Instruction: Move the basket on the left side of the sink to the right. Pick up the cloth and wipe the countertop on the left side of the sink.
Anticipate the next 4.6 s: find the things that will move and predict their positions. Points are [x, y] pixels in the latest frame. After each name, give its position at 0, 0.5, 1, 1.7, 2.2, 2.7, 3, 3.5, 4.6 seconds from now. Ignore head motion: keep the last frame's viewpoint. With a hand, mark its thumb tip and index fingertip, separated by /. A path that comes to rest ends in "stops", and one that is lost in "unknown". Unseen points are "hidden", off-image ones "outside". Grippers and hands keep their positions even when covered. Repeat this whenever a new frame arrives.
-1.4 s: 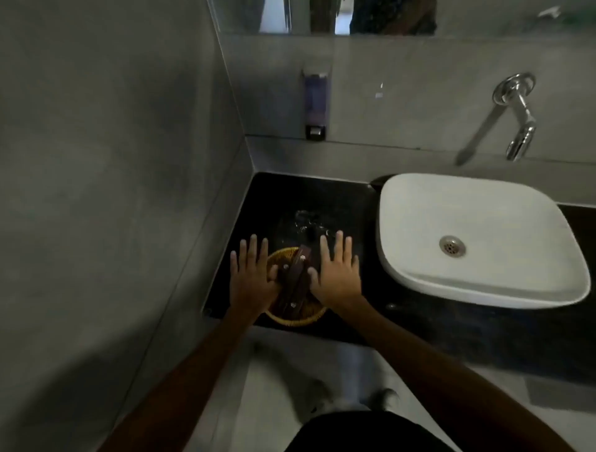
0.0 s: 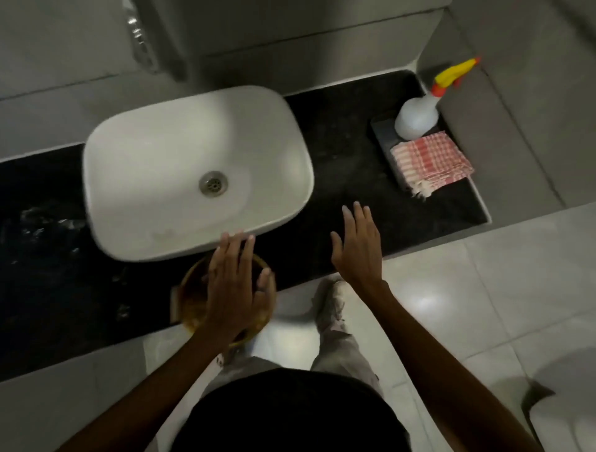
red and white checked cloth: [431, 163] [434, 159] [427, 151] [56, 333] [95, 326] [98, 268] [59, 231] [11, 233] outside
left hand: [264, 271]/[249, 240] [402, 170]/[385, 144] [398, 165]/[377, 158] [67, 321]/[68, 305] [49, 300]/[27, 284] [56, 299]/[34, 282] [55, 299]/[34, 283] [25, 281]/outside outside
right hand: [335, 234]/[348, 210] [427, 151]/[449, 138] [421, 133]/[422, 140] [101, 303]/[116, 283] [79, 309]/[140, 288] [69, 262]/[120, 232] [28, 245]/[65, 201] [32, 223]/[54, 193] [84, 235]/[101, 207]

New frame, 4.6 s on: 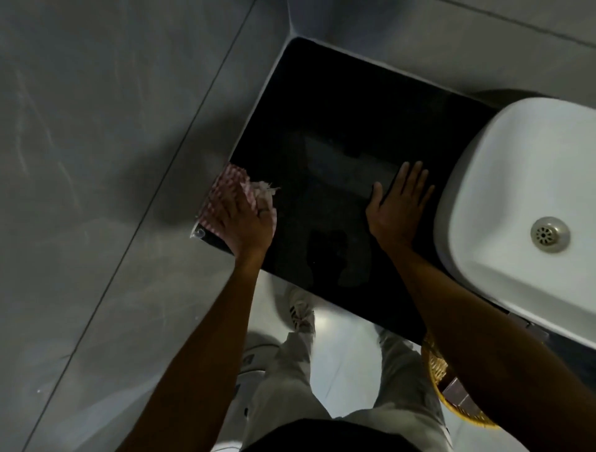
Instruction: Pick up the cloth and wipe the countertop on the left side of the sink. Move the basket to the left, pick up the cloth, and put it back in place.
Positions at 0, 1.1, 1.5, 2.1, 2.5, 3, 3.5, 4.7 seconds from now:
round wicker basket with brown straps: [468, 377] [468, 377] [468, 377] [468, 377] [480, 369] [314, 244] [327, 231] hidden
red and white checked cloth: [237, 207] [301, 242] [328, 157] [336, 150] [336, 150] [336, 150] [363, 147] outside
left hand: [261, 201]/[232, 191] [270, 230]/[287, 240] [274, 113]/[293, 130] [448, 364]/[452, 317] [444, 356]/[457, 320] [286, 239]/[280, 208] [361, 147]/[320, 127] outside
right hand: [381, 186]/[411, 169] [321, 243]/[324, 231] [352, 161]/[358, 150] [470, 368]/[492, 334] [515, 403]/[526, 397] [354, 265]/[353, 263] [413, 160]/[413, 171] outside

